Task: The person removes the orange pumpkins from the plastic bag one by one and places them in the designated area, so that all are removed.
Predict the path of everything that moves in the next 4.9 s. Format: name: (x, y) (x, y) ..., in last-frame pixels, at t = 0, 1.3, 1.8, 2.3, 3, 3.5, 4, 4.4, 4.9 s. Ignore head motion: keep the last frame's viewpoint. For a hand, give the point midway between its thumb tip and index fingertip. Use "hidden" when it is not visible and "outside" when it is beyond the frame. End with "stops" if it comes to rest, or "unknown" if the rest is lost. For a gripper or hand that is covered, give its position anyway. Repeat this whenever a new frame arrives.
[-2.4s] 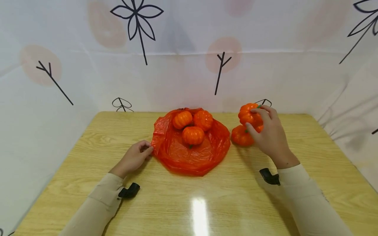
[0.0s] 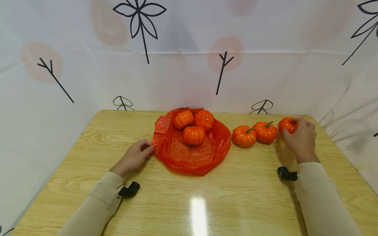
right hand: (296, 125) (294, 124) (283, 119) (262, 123) (246, 127) (236, 132) (228, 137) (220, 140) (209, 140)

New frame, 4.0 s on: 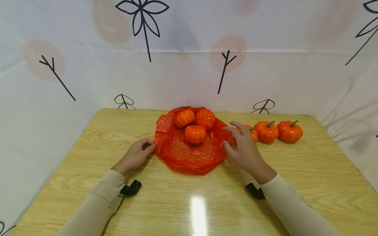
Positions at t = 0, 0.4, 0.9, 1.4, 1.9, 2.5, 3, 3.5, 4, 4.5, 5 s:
orange pumpkin with green stem: (195, 134) (195, 134) (195, 134) (195, 134) (195, 134) (196, 136) (197, 137) (199, 136) (200, 136) (203, 138) (209, 133)
right hand: (229, 136) (222, 139) (210, 139) (197, 133) (197, 136) (197, 138) (198, 139) (201, 135) (203, 137) (204, 140) (211, 135)

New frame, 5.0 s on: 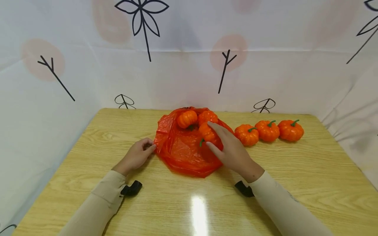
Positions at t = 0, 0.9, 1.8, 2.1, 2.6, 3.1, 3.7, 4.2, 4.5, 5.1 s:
orange pumpkin with green stem: (210, 133) (225, 139) (241, 139) (244, 139) (246, 140) (246, 145) (251, 150) (253, 154) (254, 154) (247, 157)
right hand: (212, 134) (230, 137) (247, 132) (250, 132) (253, 131) (254, 136) (255, 141) (258, 145) (261, 144) (259, 148)

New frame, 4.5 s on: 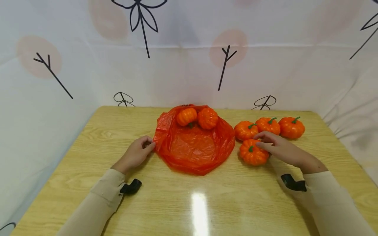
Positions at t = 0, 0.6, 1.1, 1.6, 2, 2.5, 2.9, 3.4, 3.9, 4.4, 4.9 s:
orange pumpkin with green stem: (254, 152) (247, 156) stops
right hand: (261, 142) (259, 146) (259, 146) (262, 137) (263, 127) (245, 128) (241, 129) (235, 130) (221, 130) (215, 132) (217, 126)

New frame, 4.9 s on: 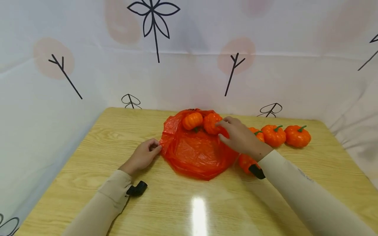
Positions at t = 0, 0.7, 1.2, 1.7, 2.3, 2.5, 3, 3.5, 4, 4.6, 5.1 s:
orange pumpkin with green stem: (213, 124) (213, 124) (213, 124) (210, 125) (207, 129) (207, 130) (205, 133) (204, 137) (210, 142) (221, 147) (236, 141)
right hand: (223, 131) (219, 125) (219, 120) (217, 122) (213, 127) (214, 129) (212, 133) (211, 138) (219, 145) (231, 151) (247, 144)

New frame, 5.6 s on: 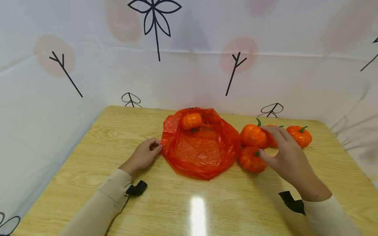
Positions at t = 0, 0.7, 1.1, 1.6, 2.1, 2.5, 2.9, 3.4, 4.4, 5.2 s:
orange pumpkin with green stem: (255, 136) (276, 140) (276, 145) (275, 151) stops
right hand: (266, 140) (286, 143) (284, 149) (286, 155) (280, 158) (277, 154) (279, 157) (279, 158) (278, 149) (249, 143)

